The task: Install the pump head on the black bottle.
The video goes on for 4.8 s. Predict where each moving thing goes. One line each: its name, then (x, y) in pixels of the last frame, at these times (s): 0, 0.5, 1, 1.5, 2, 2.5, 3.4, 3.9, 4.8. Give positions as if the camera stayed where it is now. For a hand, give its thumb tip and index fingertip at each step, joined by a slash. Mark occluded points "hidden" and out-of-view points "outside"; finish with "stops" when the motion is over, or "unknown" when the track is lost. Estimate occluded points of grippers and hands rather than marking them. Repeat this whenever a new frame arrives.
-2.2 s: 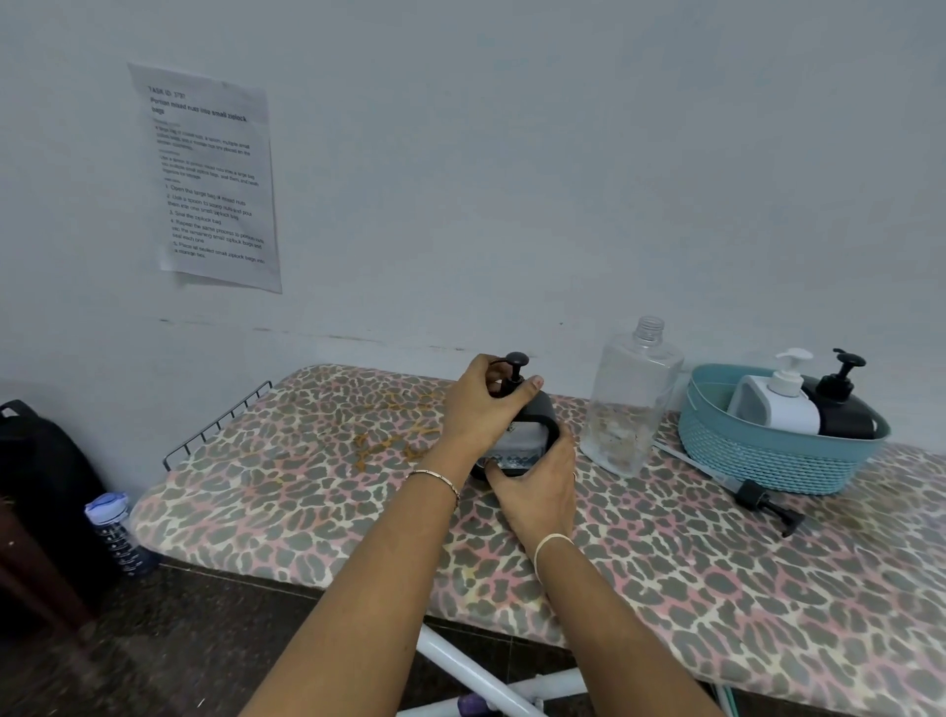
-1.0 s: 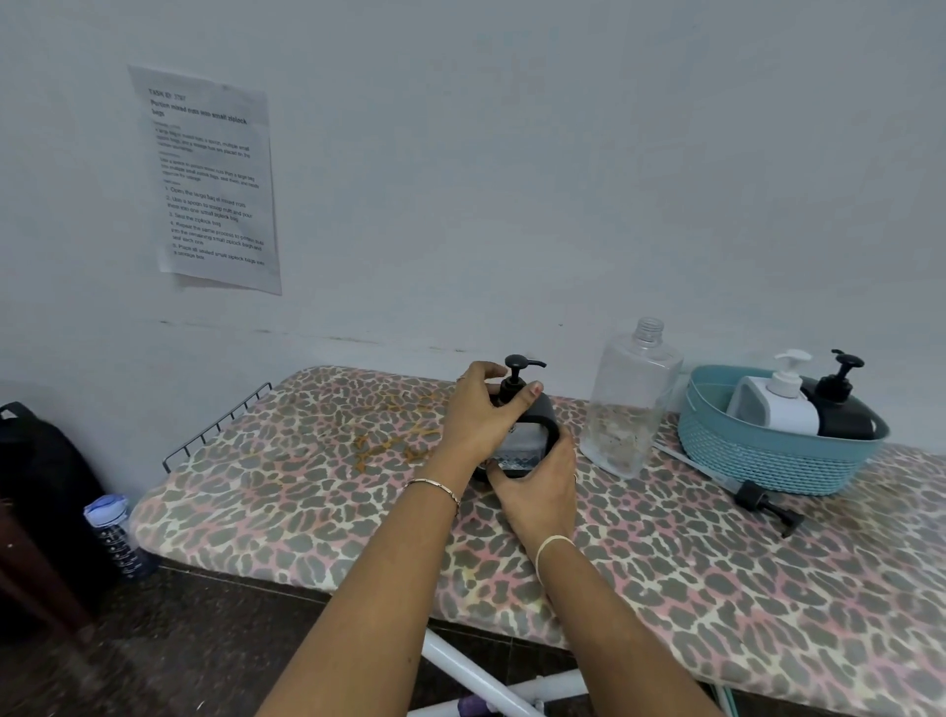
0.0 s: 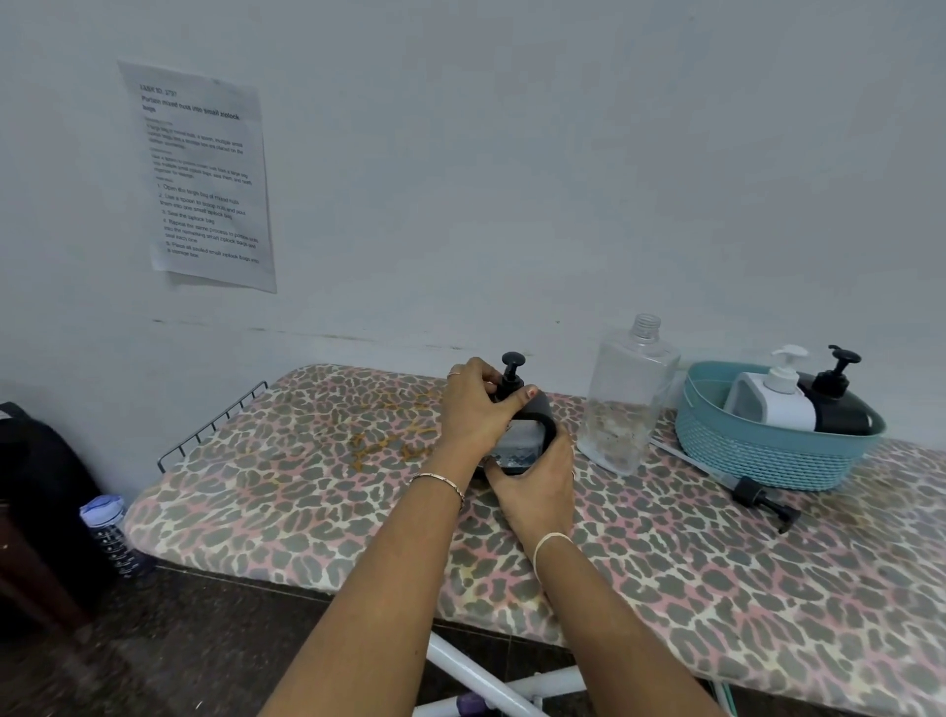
right hand: (482, 458)/(545, 422) (483, 458)/(545, 423) (484, 457)/(546, 423) (478, 460)/(545, 425) (482, 455)/(556, 404) (472, 460)/(551, 404) (472, 458)/(550, 405) (469, 459)/(552, 402) (497, 455)/(542, 416)

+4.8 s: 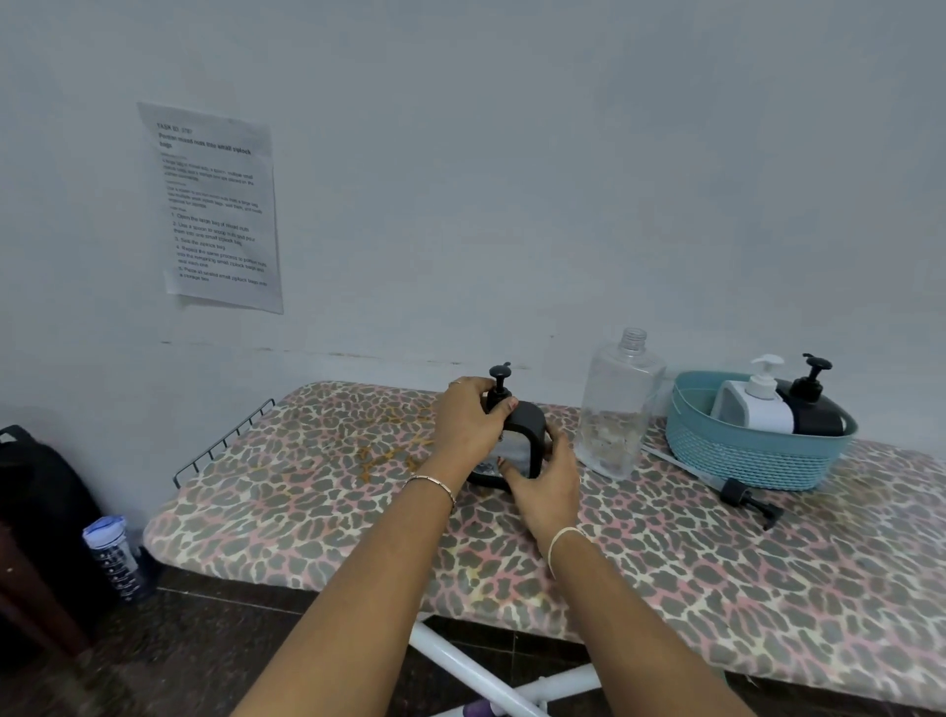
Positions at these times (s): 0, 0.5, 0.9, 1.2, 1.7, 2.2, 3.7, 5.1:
black dispenser bottle with clear window: (514, 442) (512, 462) (544, 455) (640, 466) (759, 398) (753, 367) (728, 408) (731, 404)
small black pump head: (500, 381) (495, 401) (534, 379) (647, 370) (756, 309) (758, 300) (730, 366) (732, 365)
left hand: (515, 398)/(502, 392) (514, 416)/(495, 402) (553, 398)/(543, 385) (660, 393)/(659, 381) (777, 320)/(749, 311) (769, 307)/(753, 300) (753, 387)/(709, 360) (737, 401)/(705, 371)
right hand: (498, 463)/(539, 426) (482, 497)/(527, 480) (552, 461)/(573, 436) (664, 437)/(667, 393) (774, 363)/(796, 352) (737, 346)/(794, 342) (770, 408)/(791, 397) (817, 392)/(848, 395)

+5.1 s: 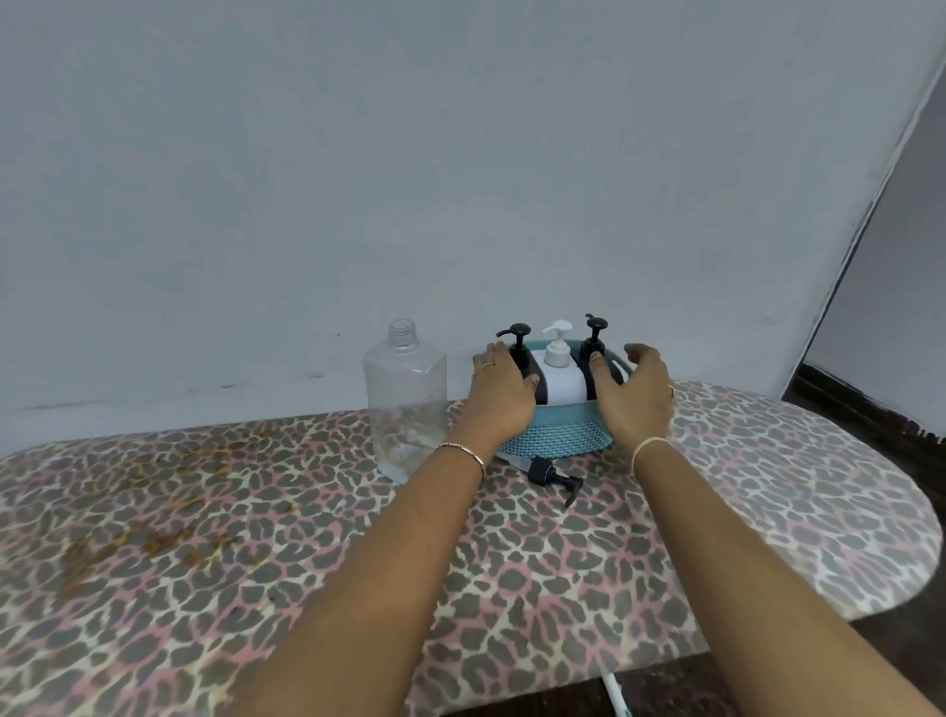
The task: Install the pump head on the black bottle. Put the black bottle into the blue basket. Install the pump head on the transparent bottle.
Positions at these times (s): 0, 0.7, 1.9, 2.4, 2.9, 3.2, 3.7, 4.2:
transparent bottle: (406, 402) (406, 402) (391, 427) (401, 411) stops
black pump head with long tube: (547, 475) (546, 472) (624, 242) (547, 146) (530, 109) (477, 146) (411, 255) (404, 304)
left hand: (530, 376)/(500, 347) (479, 538)/(458, 506) (423, 413)/(354, 361) (450, 384)/(369, 330) (445, 389)/(380, 336) stops
right hand: (596, 355)/(624, 350) (535, 479)/(554, 454) (604, 230)/(608, 235) (531, 147)/(532, 154) (521, 118)/(511, 126) (467, 156)/(464, 168) (406, 271)/(409, 263) (389, 324)/(408, 317)

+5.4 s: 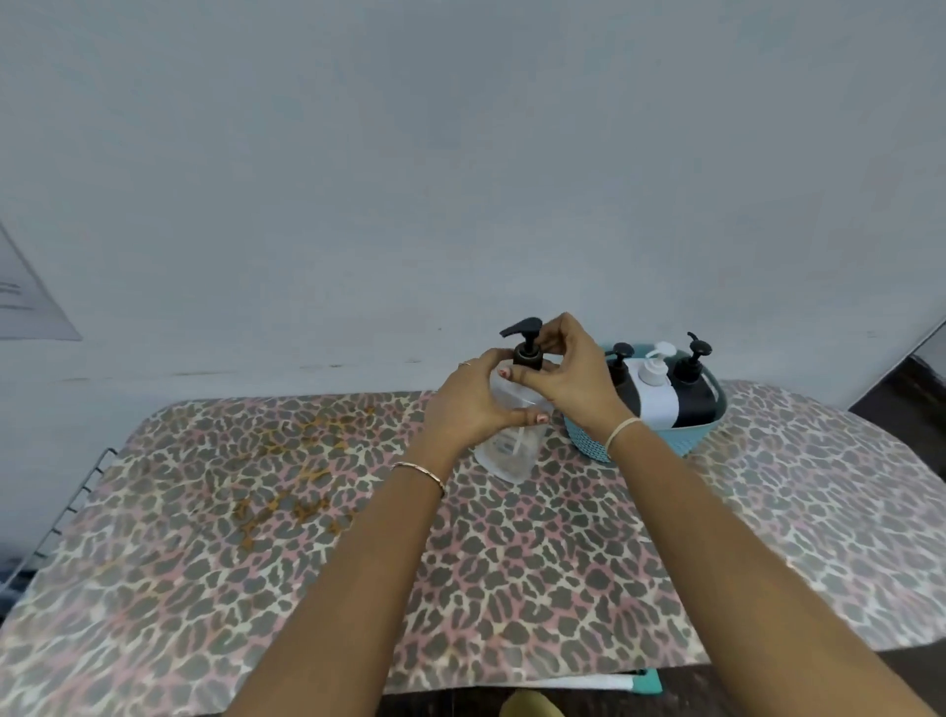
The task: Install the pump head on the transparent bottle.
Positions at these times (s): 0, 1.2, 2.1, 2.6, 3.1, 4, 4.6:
left hand: (552, 411)/(520, 354) (526, 399)/(504, 353) (519, 392)/(505, 349) (523, 390)/(507, 345) (524, 393)/(506, 346) (523, 393)/(509, 344) (524, 405)/(511, 352)
right hand: (504, 370)/(531, 343) (513, 371)/(521, 349) (519, 364)/(542, 352) (521, 365)/(542, 353) (527, 365)/(537, 355) (529, 373)/(532, 352) (519, 368)/(522, 360)

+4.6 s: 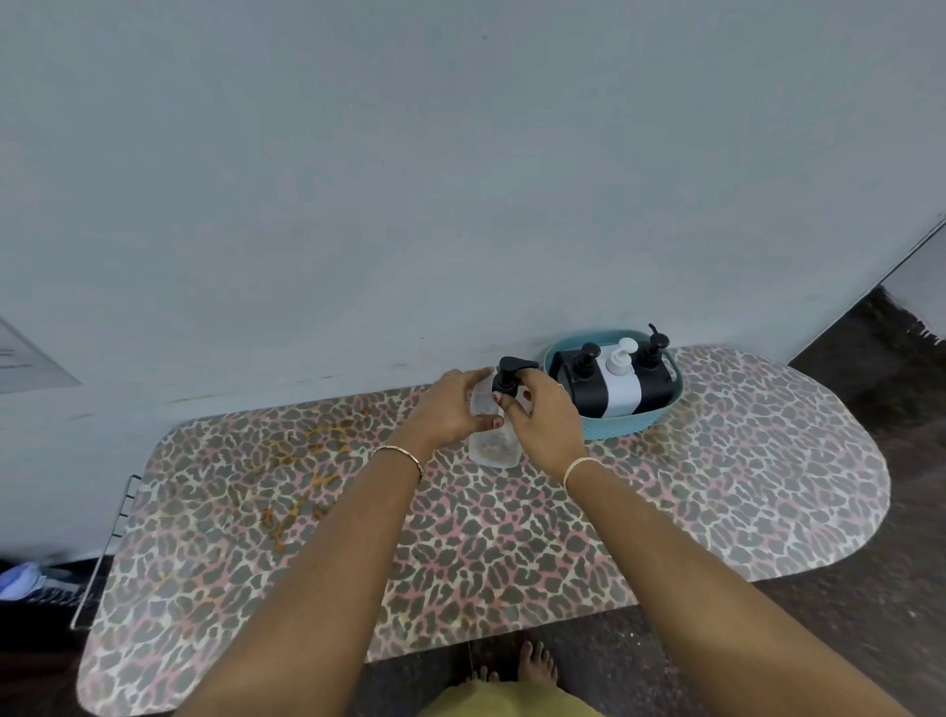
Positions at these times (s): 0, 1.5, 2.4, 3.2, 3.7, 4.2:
transparent bottle: (495, 426) (535, 441) (769, 379) (725, 354) stops
black pump head with long tube: (508, 375) (538, 386) (818, 320) (742, 311) (744, 311) (750, 309)
left hand: (505, 420)/(490, 366) (527, 446)/(523, 381) (611, 341)/(611, 323) (562, 391)/(553, 379) (568, 390)/(556, 377) (578, 398)/(555, 379)
right hand: (498, 390)/(501, 379) (527, 467)/(561, 394) (753, 380)/(804, 375) (709, 358)/(749, 356) (709, 355)/(752, 353) (711, 358)/(758, 358)

